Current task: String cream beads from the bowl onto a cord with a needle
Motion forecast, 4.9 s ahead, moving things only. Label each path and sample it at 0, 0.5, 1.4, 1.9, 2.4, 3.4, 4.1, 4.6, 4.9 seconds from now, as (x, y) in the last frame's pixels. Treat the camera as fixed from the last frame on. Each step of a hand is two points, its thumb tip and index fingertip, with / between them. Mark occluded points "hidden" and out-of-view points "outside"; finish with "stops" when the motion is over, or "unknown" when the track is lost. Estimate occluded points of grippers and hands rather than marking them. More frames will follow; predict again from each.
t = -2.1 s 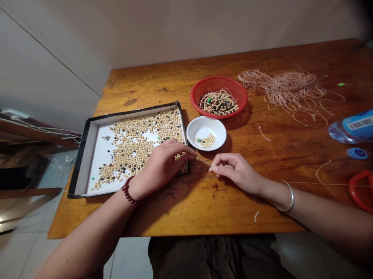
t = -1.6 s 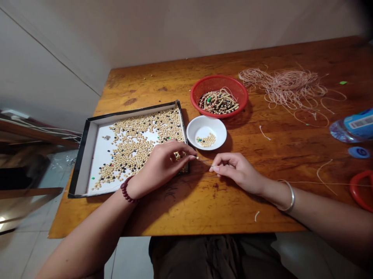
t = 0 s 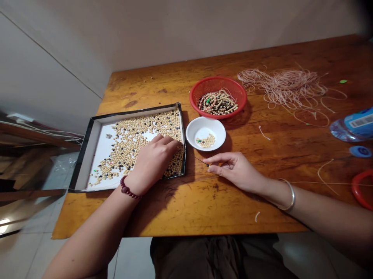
left hand: (177, 150)/(180, 148) (177, 150)/(175, 151) (185, 150)/(180, 147) (180, 152)/(178, 150) (183, 151)/(182, 152) (173, 147)/(172, 147) (182, 152)/(178, 153) (196, 161)/(195, 163) (196, 160)/(195, 163)
right hand: (206, 168)/(201, 164) (206, 169)/(206, 167) (207, 172)/(209, 170) (211, 171)/(213, 170) (211, 168)/(213, 169) (211, 171)/(213, 171) stops

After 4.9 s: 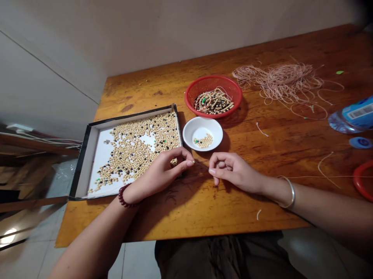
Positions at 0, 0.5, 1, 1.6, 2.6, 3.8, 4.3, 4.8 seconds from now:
needle with beaded cord: (208, 167) (207, 168) (206, 168) (207, 167) (223, 157) (223, 172) stops
left hand: (194, 162)/(193, 164) (193, 160)/(193, 164) (193, 161)/(193, 165) (192, 159)/(192, 162) (214, 167)/(218, 165) (203, 164)/(190, 164) (202, 164)/(194, 163) (202, 165)/(195, 164)
right hand: (208, 172)/(211, 172) (207, 171)/(211, 172) (206, 172)/(210, 173) (207, 170)/(210, 172) (229, 143)/(230, 148) (228, 176)/(230, 181) stops

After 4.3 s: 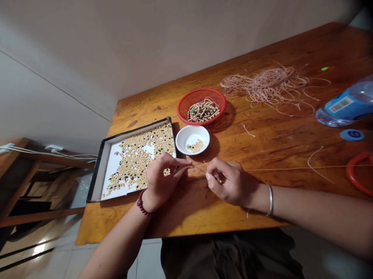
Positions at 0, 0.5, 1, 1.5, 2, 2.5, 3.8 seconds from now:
left hand: (188, 166)/(179, 165) (189, 167)/(180, 167) (189, 167)/(182, 166) (195, 177)/(191, 172) (197, 180)/(196, 178) (196, 183)/(202, 185) (196, 186)/(201, 187)
right hand: (209, 176)/(213, 181) (209, 175)/(213, 180) (209, 175)/(213, 180) (204, 175)/(203, 178) (201, 179)/(200, 181) (209, 178)/(213, 174) (204, 187)/(210, 189)

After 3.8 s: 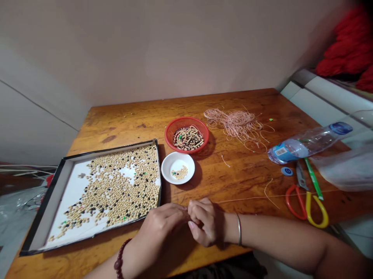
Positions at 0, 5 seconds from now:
needle with beaded cord: (189, 211) (199, 213)
left hand: (186, 223)/(191, 224) (194, 225)/(196, 222)

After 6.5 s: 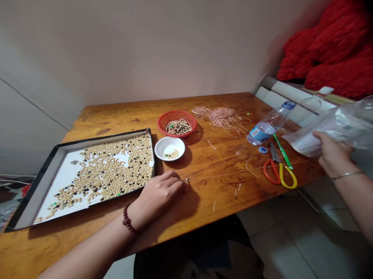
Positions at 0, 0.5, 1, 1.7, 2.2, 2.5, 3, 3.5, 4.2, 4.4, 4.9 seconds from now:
needle with beaded cord: (188, 181) (188, 179) (183, 175) (183, 176) (183, 173) (183, 174) (176, 172) stops
drink cup in plastic bag: (329, 132) (320, 128) (317, 131) (317, 131) (317, 131) (317, 131) hidden hidden hidden hidden hidden
left hand: (184, 189)/(185, 189) (183, 188)/(185, 187) (178, 180)/(179, 178) (177, 175)/(178, 175) (175, 171)/(175, 172) (174, 172)/(175, 173) (174, 172)/(173, 172) (129, 155)/(130, 157) (127, 163)/(129, 166) (128, 163)/(129, 167) (130, 162)/(129, 164)
right hand: (315, 135)/(329, 132) (300, 134)/(311, 132) (297, 157)/(321, 154) (173, 158)/(177, 171) (175, 161)/(184, 171) (181, 152)/(187, 158) (176, 171)/(175, 175) (176, 169)/(177, 169) (175, 170)/(179, 171) (176, 170)/(178, 171) (174, 168)/(177, 171)

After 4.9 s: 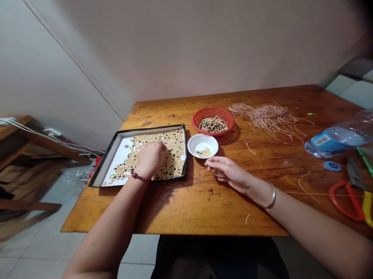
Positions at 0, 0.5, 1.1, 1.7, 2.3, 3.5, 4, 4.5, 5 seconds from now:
cream bead: hidden (194, 159) (198, 161) (204, 167) hidden hidden hidden hidden hidden
cream bead: hidden hidden hidden hidden hidden hidden (192, 155) (201, 165) (201, 165)
left hand: (165, 150)/(164, 152) (195, 161)/(195, 159) (197, 166)/(195, 158) (198, 167)/(196, 160) (200, 165)/(199, 166) (170, 153)/(169, 155) (192, 155)/(190, 155) (201, 169)/(198, 160) (201, 169)/(198, 160)
right hand: (206, 163)/(208, 167) (208, 162)/(211, 165) (208, 165)/(210, 169) (205, 167)/(206, 171) (205, 160)/(200, 170) (206, 166)/(206, 169) (206, 162)/(204, 168) (209, 164)/(209, 170) (208, 166)/(210, 171)

